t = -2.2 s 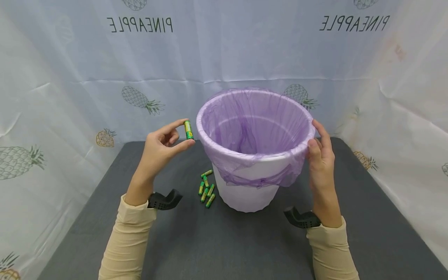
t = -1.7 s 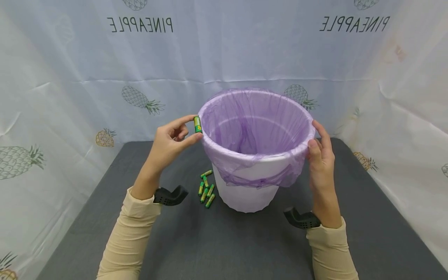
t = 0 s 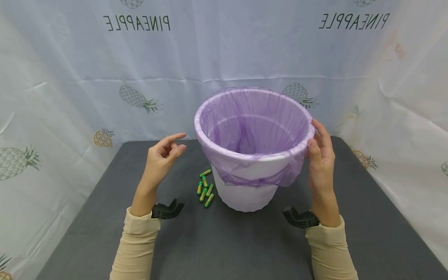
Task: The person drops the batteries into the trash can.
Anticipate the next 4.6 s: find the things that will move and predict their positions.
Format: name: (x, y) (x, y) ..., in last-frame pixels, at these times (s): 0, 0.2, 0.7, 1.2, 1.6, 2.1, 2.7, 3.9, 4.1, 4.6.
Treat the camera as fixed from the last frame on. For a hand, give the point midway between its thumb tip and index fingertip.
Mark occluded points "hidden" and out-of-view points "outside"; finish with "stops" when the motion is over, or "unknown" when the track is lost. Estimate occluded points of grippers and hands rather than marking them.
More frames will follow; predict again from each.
green and yellow battery: (199, 187) (199, 187) (199, 187) (199, 187) (199, 187) (199, 187) (200, 187) (197, 177) (196, 174) (192, 165)
white trash can with purple liner: (251, 150) (251, 150) (258, 147) (262, 144) stops
left hand: (182, 142) (181, 144) (182, 152) (193, 178) (196, 186) (198, 189) (200, 191) (197, 181) (196, 178) (192, 168)

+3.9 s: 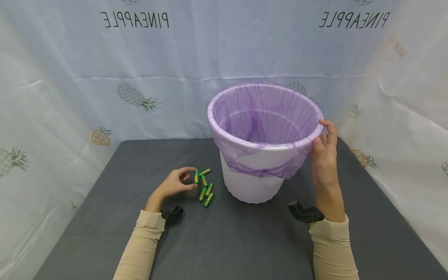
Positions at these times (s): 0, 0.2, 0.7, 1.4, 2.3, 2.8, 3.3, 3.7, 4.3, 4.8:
green and yellow battery: (197, 177) (196, 174) (192, 165) (193, 142) (199, 121) (212, 117) (217, 117) hidden hidden hidden
left hand: (196, 180) (195, 177) (191, 168) (192, 144) (198, 124) (211, 117) (215, 118) (213, 118) (203, 125) (199, 137)

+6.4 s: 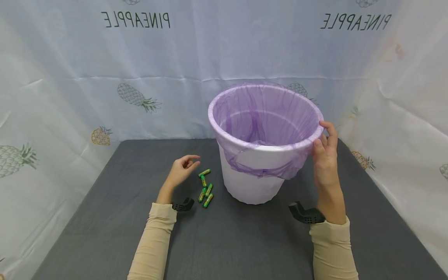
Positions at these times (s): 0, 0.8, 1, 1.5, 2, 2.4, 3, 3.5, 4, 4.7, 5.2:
green and yellow battery: (204, 173) (205, 172) (204, 172) (200, 173) (199, 173) (197, 170) (194, 164) (192, 160) (194, 158) (194, 154) (196, 143)
left hand: (198, 162) (199, 175) (199, 176) (194, 175) (194, 176) (192, 173) (189, 167) (187, 165) (188, 162) (189, 159) (189, 148)

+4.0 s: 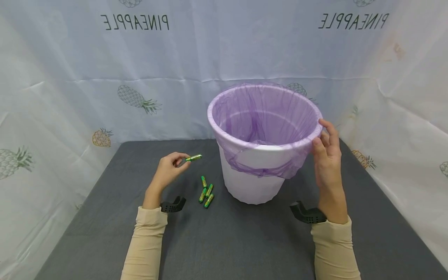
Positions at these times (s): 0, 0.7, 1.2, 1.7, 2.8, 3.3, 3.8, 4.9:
green and yellow battery: (194, 158) (195, 154) (195, 143) (193, 130) (210, 119) (218, 118) hidden hidden
left hand: (188, 162) (190, 160) (189, 148) (186, 136) (202, 123) (211, 122) (212, 120) (189, 150)

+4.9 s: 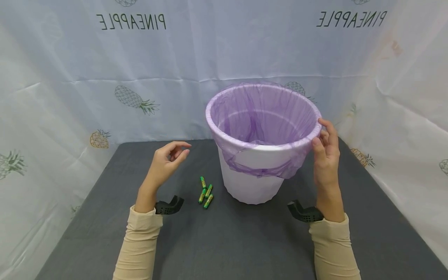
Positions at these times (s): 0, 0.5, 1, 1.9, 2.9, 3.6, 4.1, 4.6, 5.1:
green and yellow battery: (203, 181) (203, 181) (203, 181) (203, 181) (201, 180) (201, 179) (201, 177) (200, 173) (198, 168)
left hand: (187, 151) (190, 160) (190, 166) (200, 180) (202, 181) (201, 182) (201, 180) (200, 176) (198, 170)
right hand: (319, 128) (320, 128) (319, 128) (309, 130) stops

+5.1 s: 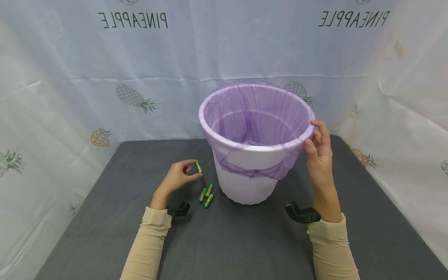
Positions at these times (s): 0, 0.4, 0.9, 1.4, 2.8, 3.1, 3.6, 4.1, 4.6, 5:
green and yellow battery: (199, 167) (197, 163) (195, 158) (193, 155) (193, 129) (199, 123) (208, 121) hidden hidden hidden
left hand: (199, 170) (197, 166) (195, 162) (193, 157) (194, 129) (198, 125) (208, 123) (208, 124) (198, 131) (195, 146)

